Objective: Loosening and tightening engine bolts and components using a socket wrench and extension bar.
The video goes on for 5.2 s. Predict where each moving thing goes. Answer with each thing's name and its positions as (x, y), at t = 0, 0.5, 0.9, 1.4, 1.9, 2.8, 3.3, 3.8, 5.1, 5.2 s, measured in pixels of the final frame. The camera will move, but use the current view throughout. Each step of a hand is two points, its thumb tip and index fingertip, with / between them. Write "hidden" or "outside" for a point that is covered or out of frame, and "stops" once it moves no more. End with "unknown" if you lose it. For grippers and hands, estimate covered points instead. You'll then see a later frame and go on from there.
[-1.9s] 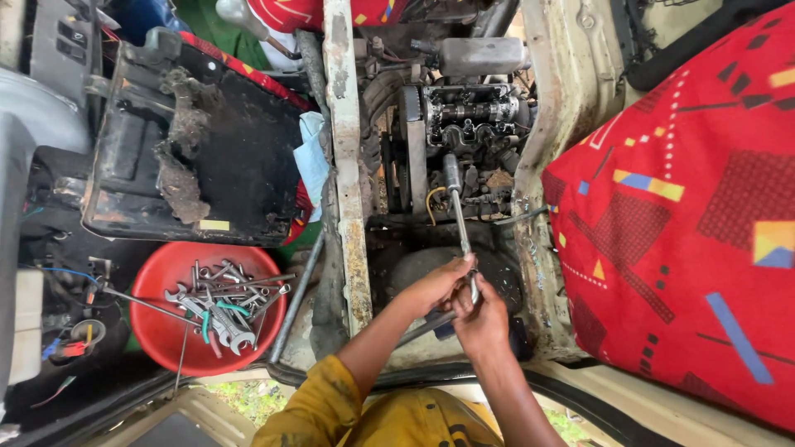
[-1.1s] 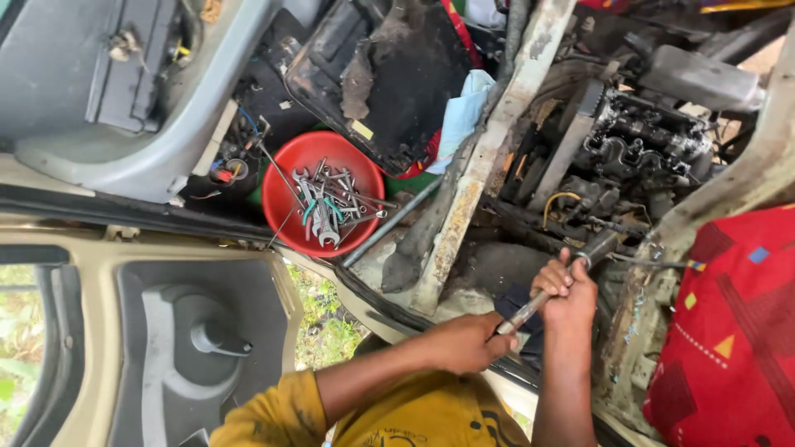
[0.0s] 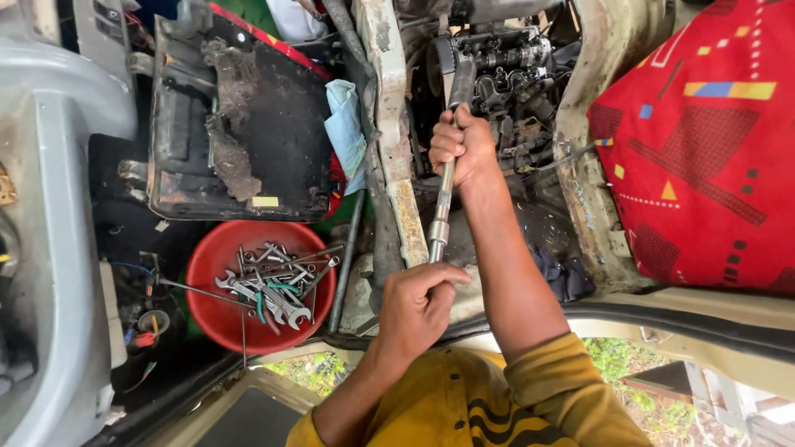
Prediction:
deep steel socket: (462, 82) (476, 102) (516, 87) (221, 236) (189, 258) (272, 267) stops
steel extension bar: (446, 189) (425, 188) (507, 206) (312, 272) (384, 276) (463, 231) (504, 207) stops
L-shaped socket wrench handle: (368, 325) (341, 320) (325, 317) hidden hidden hidden hidden hidden hidden hidden
left hand: (444, 280)/(465, 275) (404, 269)/(419, 272) (314, 261)/(323, 258) (251, 220)/(256, 231) (212, 247)/(213, 251) (361, 209)/(342, 209) (379, 178)/(352, 192) stops
right hand: (463, 100)/(452, 115) (460, 116)/(447, 129) (514, 124)/(500, 150) (341, 303)/(358, 300) (357, 227)/(353, 240) (460, 209)/(452, 202) (476, 116)/(493, 112) (470, 109)/(472, 113) (465, 113)/(476, 112) (467, 115)/(476, 108)

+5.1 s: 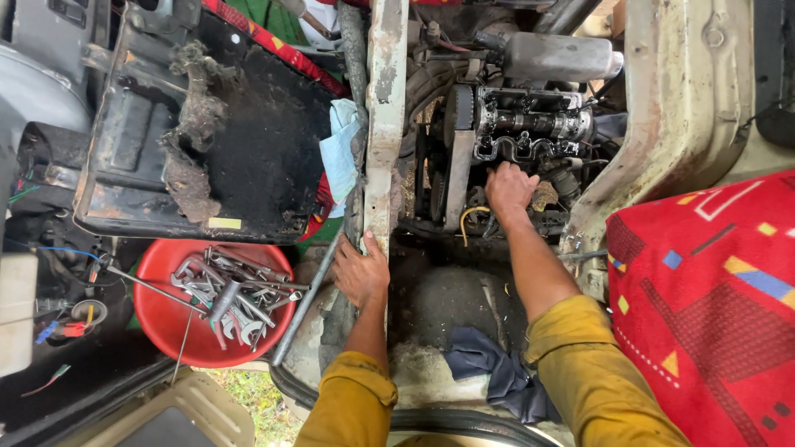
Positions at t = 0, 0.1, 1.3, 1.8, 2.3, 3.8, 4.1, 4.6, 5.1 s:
dark cylindrical fuel injector: hidden hidden hidden hidden hidden hidden (517, 176) (534, 217) (609, 299)
right hand: (490, 169)/(503, 172) (492, 173)/(504, 168) (491, 172)/(503, 178) (490, 177)/(505, 165) (490, 173)/(503, 176) (486, 174)/(499, 180) (516, 179)/(523, 184) (554, 240)/(519, 231) (624, 324)/(571, 328)

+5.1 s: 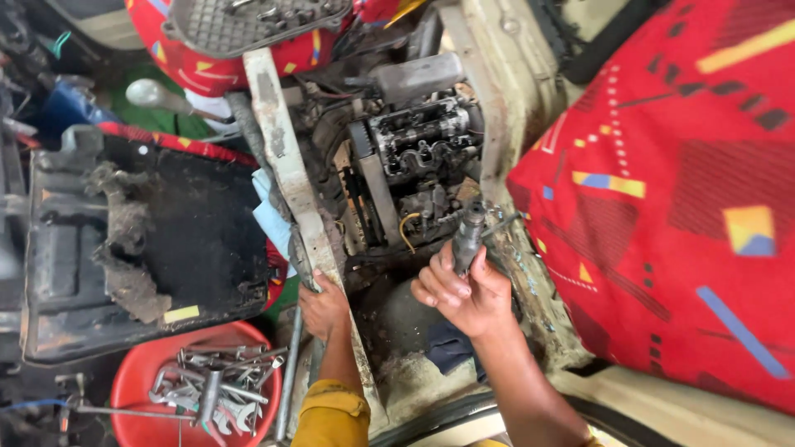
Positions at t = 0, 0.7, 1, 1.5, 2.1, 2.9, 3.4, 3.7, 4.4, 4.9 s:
dark cylindrical fuel injector: (468, 236) (471, 317) (469, 363) (421, 371) outside hidden hidden hidden hidden hidden
navy blue rag: (450, 349) (450, 349) (450, 349) (450, 349) (450, 349) (450, 349) (461, 354) (475, 374) (413, 387) (458, 390)
left hand: (317, 270)/(299, 283) (315, 282)/(296, 286) (331, 328)/(297, 309) (416, 393)/(400, 365) (19, 335)/outside unknown
right hand: (488, 249)/(453, 269) (471, 334)/(489, 314) (467, 385)/(491, 357) (412, 387)/(425, 366) (472, 316)/(480, 297) (489, 350)/(499, 334) (472, 342)/(483, 333) (471, 338)/(474, 339) (475, 348)/(448, 349) (465, 350)/(457, 332)

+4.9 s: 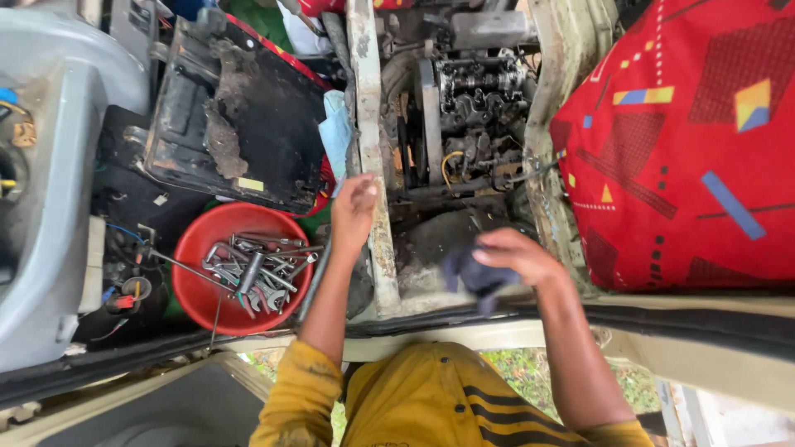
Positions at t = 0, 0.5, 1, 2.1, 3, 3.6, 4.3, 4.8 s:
navy blue rag: (477, 272) (465, 228) (410, 257) (385, 219) (383, 239) (406, 213) (387, 232) (489, 234)
left hand: (373, 189)/(374, 175) (395, 218)/(422, 221) (422, 220)/(429, 223) (407, 175)/(413, 177) (440, 222)/(437, 210) (415, 234)/(417, 223) (424, 252)/(422, 239) (480, 260)/(489, 252)
right hand: (488, 253)/(483, 243) (461, 216)/(461, 193) (456, 193)/(429, 231) (465, 209)/(413, 196) (446, 208)/(454, 170) (421, 251)/(424, 209) (490, 205)/(475, 186) (525, 186)/(502, 193)

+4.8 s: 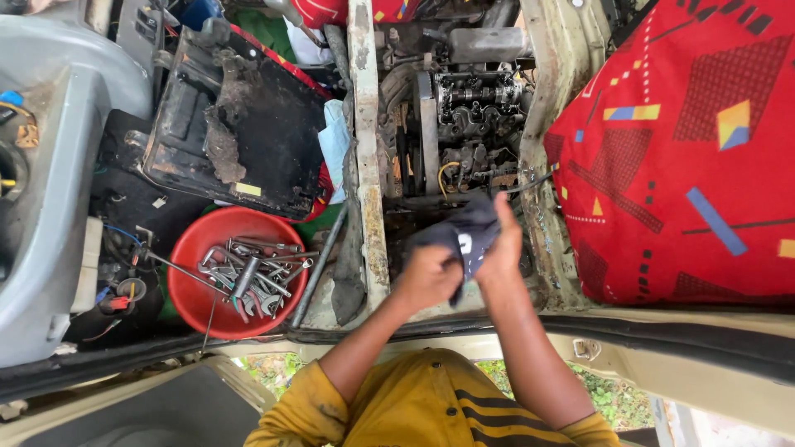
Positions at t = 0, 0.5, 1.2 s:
navy blue rag: (460, 238) (453, 231) (387, 206)
left hand: (459, 267)/(469, 259) (410, 197)/(420, 199) (366, 181)/(386, 180)
right hand: (500, 194)/(479, 200) (432, 240)/(422, 213) (485, 224)/(463, 157)

